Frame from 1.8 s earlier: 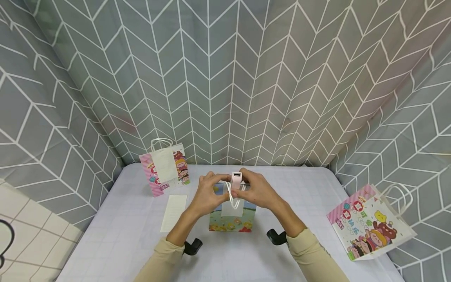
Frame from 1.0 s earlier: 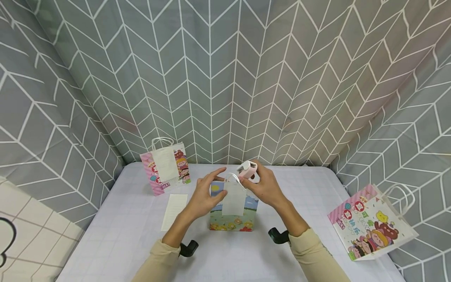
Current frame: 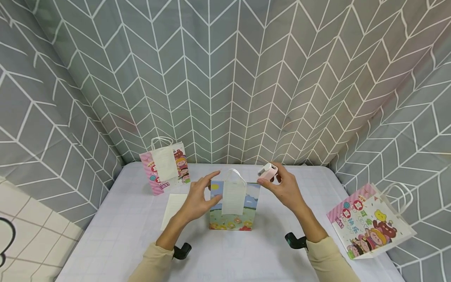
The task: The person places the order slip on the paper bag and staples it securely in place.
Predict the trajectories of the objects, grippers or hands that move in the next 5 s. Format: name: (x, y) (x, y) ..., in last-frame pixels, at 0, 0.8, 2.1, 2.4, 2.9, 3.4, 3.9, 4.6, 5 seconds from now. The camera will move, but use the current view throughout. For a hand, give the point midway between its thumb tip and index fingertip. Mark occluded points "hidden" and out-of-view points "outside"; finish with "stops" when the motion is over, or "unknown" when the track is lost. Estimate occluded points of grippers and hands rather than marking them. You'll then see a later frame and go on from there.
blue landscape-print paper bag with stapled slip: (234, 206) (234, 202) (224, 185) (217, 176) (213, 169) stops
small pink and white stapler: (268, 172) (288, 192) (287, 224) (290, 228) (294, 235) stops
left hand: (219, 186) (213, 197) (204, 183) (197, 177) (195, 171) (194, 169) (191, 178) (183, 202) (177, 203)
right hand: (262, 177) (283, 195) (283, 225) (285, 228) (292, 232) (291, 231) (321, 217) unknown

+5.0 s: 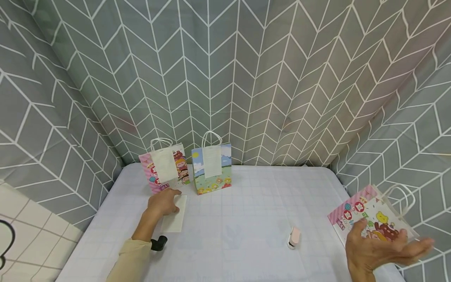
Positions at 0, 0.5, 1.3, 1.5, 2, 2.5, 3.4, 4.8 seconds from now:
pink cartoon-print paper bag: (371, 224) (369, 221) (361, 211) (355, 206) (340, 199) (322, 191) (294, 186) (256, 192)
white paper order slip: (175, 215) (175, 213) (176, 213) (176, 213) (178, 212) (180, 213) (188, 212) (215, 205)
left hand: (177, 205) (175, 205) (174, 200) (173, 198) (176, 198) (180, 197) (189, 195) (212, 195)
right hand: (386, 230) (396, 232) (396, 225) (389, 220) (375, 208) (354, 197) (323, 184) (277, 190)

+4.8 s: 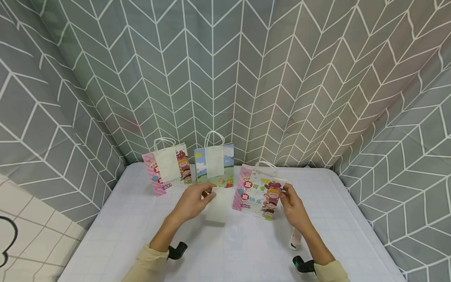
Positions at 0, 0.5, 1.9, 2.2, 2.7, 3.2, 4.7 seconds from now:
pink cartoon-print paper bag: (259, 193) (251, 195) (236, 205) stops
white paper order slip: (218, 205) (225, 206) (233, 201) (233, 202) (234, 202) stops
left hand: (214, 195) (220, 192) (224, 192) (225, 191) (222, 186) (229, 186) (231, 188)
right hand: (279, 191) (270, 192) (255, 197) (255, 197) (251, 194) (247, 190) (247, 190)

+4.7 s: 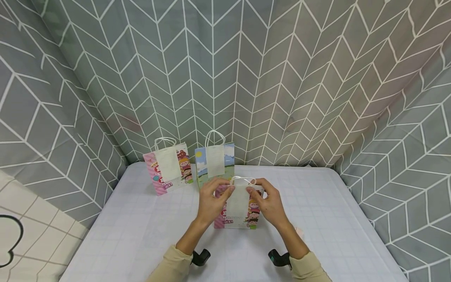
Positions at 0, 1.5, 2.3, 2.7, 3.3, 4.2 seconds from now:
right hand: (247, 189) (264, 194) (293, 224) (293, 231) (294, 235) (287, 236)

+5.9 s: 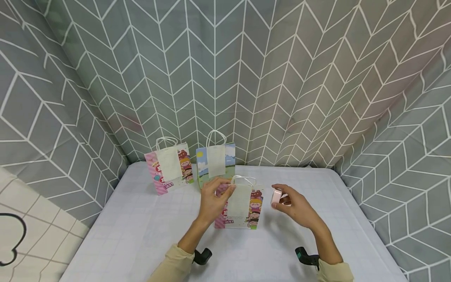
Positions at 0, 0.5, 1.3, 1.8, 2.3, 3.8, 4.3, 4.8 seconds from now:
small pink and white stapler: (276, 197) (276, 172) (244, 177) (241, 178) (242, 179) (242, 182) stops
right hand: (272, 196) (273, 171) (240, 176) (237, 179) (238, 180) (238, 185) stops

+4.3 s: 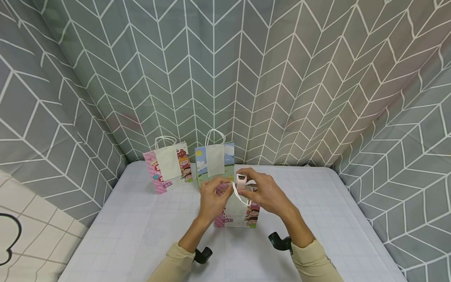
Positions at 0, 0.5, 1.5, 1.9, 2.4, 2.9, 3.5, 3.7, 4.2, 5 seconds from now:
left hand: (232, 187) (235, 189) (237, 190) stops

